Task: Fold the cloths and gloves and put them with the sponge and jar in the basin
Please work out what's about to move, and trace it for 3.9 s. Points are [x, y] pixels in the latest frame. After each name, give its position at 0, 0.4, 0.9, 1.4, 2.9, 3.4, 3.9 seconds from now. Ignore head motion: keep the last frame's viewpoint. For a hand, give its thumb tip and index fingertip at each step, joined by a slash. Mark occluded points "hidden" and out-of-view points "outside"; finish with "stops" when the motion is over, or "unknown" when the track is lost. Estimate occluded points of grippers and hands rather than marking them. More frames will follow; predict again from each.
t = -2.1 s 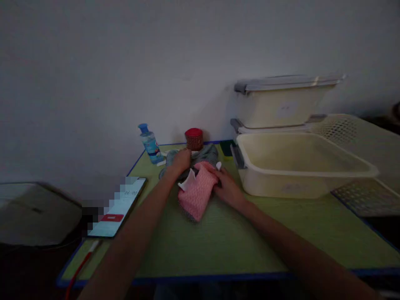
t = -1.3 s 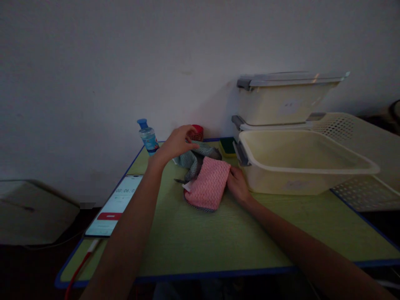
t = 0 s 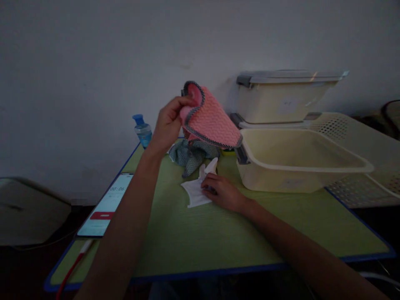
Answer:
pink cloth with checkered trim: [209, 119] [213, 151] [216, 148] stops
grey-green cloth: [193, 154] [193, 154] [188, 152] [197, 150] [201, 153] [186, 147] [189, 162]
left hand: [188, 113]/[195, 104] [189, 153]/[191, 136] [178, 134]/[182, 132] [188, 149]/[192, 143] [193, 148]/[196, 147] [171, 132]/[170, 130] [195, 146]/[200, 138]

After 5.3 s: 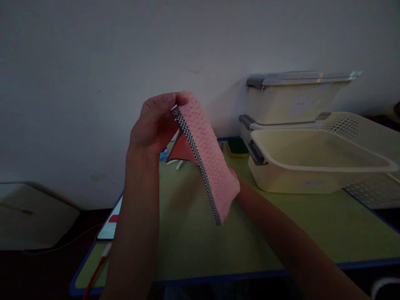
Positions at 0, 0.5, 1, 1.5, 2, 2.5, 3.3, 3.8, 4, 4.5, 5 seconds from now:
pink cloth with checkered trim: [205, 154] [209, 174] [206, 184] [206, 186] [205, 182] [210, 177] [208, 169] [202, 157] [200, 139] [204, 169] [199, 164]
left hand: [173, 91]/[186, 100] [199, 137]/[196, 146] [181, 171]/[183, 171] [196, 164]/[191, 164] [200, 161]/[196, 160] [184, 153]/[182, 154] [158, 140]/[153, 138] [151, 124]/[146, 121] [147, 113]/[141, 108] [146, 122]/[140, 122] [114, 166]/[119, 161]

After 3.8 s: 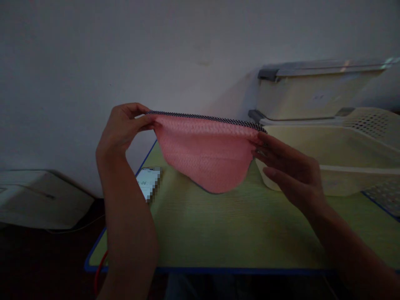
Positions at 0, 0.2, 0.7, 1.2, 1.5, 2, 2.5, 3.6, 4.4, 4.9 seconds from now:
pink cloth with checkered trim: [208, 152] [206, 133] [209, 163] [204, 158] [212, 216] [215, 235] [215, 239] [214, 211] [218, 210] [219, 211]
left hand: [158, 117]/[154, 115] [154, 106]/[148, 101] [153, 115]/[147, 114] [122, 156]/[127, 152] [152, 250]/[160, 249] [143, 297]/[153, 288] [133, 272]/[139, 261] [169, 190]/[170, 194] [174, 187]/[175, 188] [171, 190]/[175, 190]
right hand: [261, 168]/[264, 135] [257, 163]/[264, 130] [274, 135]/[285, 123] [297, 179]/[290, 179] [285, 250]/[268, 248] [300, 293]/[284, 278] [304, 262]/[289, 255] [247, 191]/[249, 199] [252, 187]/[247, 191] [258, 189]/[249, 192]

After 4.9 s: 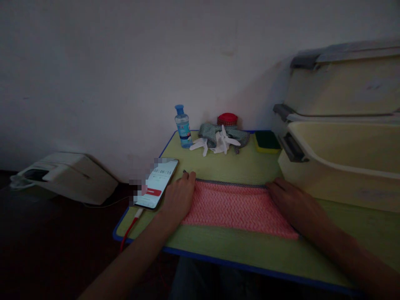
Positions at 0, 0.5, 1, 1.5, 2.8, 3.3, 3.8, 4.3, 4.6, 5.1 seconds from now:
pink cloth with checkered trim: [234, 208] [233, 208] [233, 208] [233, 208] [232, 207] [232, 207] [233, 204] [248, 188] stops
left hand: [187, 181]/[191, 182] [185, 182]/[190, 182] [183, 182]/[189, 180] [186, 182]/[190, 182] [226, 199]/[227, 186] [224, 210]/[219, 186] [224, 205]/[220, 182] [236, 179]/[240, 164] [232, 173]/[238, 161] [261, 178]/[243, 160]
right hand: [280, 191]/[269, 192] [284, 191]/[266, 190] [281, 191]/[268, 194] [278, 192]/[267, 194] [244, 204]/[230, 187] [241, 213]/[234, 188] [247, 214]/[241, 187] [266, 209]/[261, 187] [270, 213]/[261, 187] [268, 212]/[261, 187]

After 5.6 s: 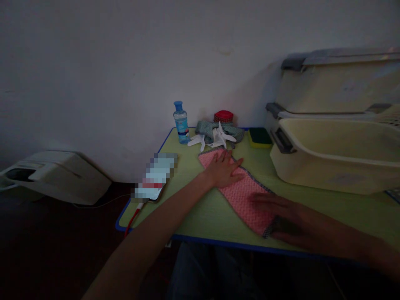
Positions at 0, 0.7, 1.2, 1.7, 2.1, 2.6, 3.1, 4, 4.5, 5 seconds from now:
pink cloth with checkered trim: [241, 190] [239, 189] [238, 195] [245, 220] [235, 197] [238, 197] [239, 189] stops
left hand: [245, 176]/[242, 159] [244, 177]/[242, 160] [246, 184]/[245, 164] [256, 214]/[256, 182] [241, 175]/[245, 181] [237, 169]/[239, 179] [231, 187]/[237, 168] [225, 177]/[232, 160] unknown
right hand: [272, 231]/[251, 203] [273, 201]/[258, 198] [283, 210]/[260, 212] unknown

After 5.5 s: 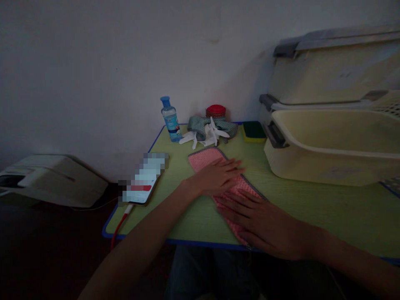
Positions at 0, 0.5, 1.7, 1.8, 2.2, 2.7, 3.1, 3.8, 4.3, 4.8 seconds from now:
pink cloth with checkered trim: [225, 190] [225, 190] [233, 197] [235, 196] [233, 188] [232, 190] [232, 200] [243, 208] [243, 205] [245, 200]
left hand: [235, 179]/[243, 169] [230, 172]/[234, 159] [237, 176]/[235, 175] [251, 199]/[246, 195] [256, 242]/[252, 221] [236, 234]/[239, 228] [235, 249]/[238, 249] [225, 230]/[225, 240] [226, 221]/[225, 228] [229, 211]/[225, 219]
right hand: [238, 233]/[216, 209] [238, 232]/[217, 210] [286, 238]/[264, 230] [286, 236]/[267, 229] [275, 220]/[268, 222] [273, 224]/[261, 221] [273, 241]/[262, 243] [266, 232]/[259, 235] [265, 229]/[260, 231] [264, 215]/[254, 214]

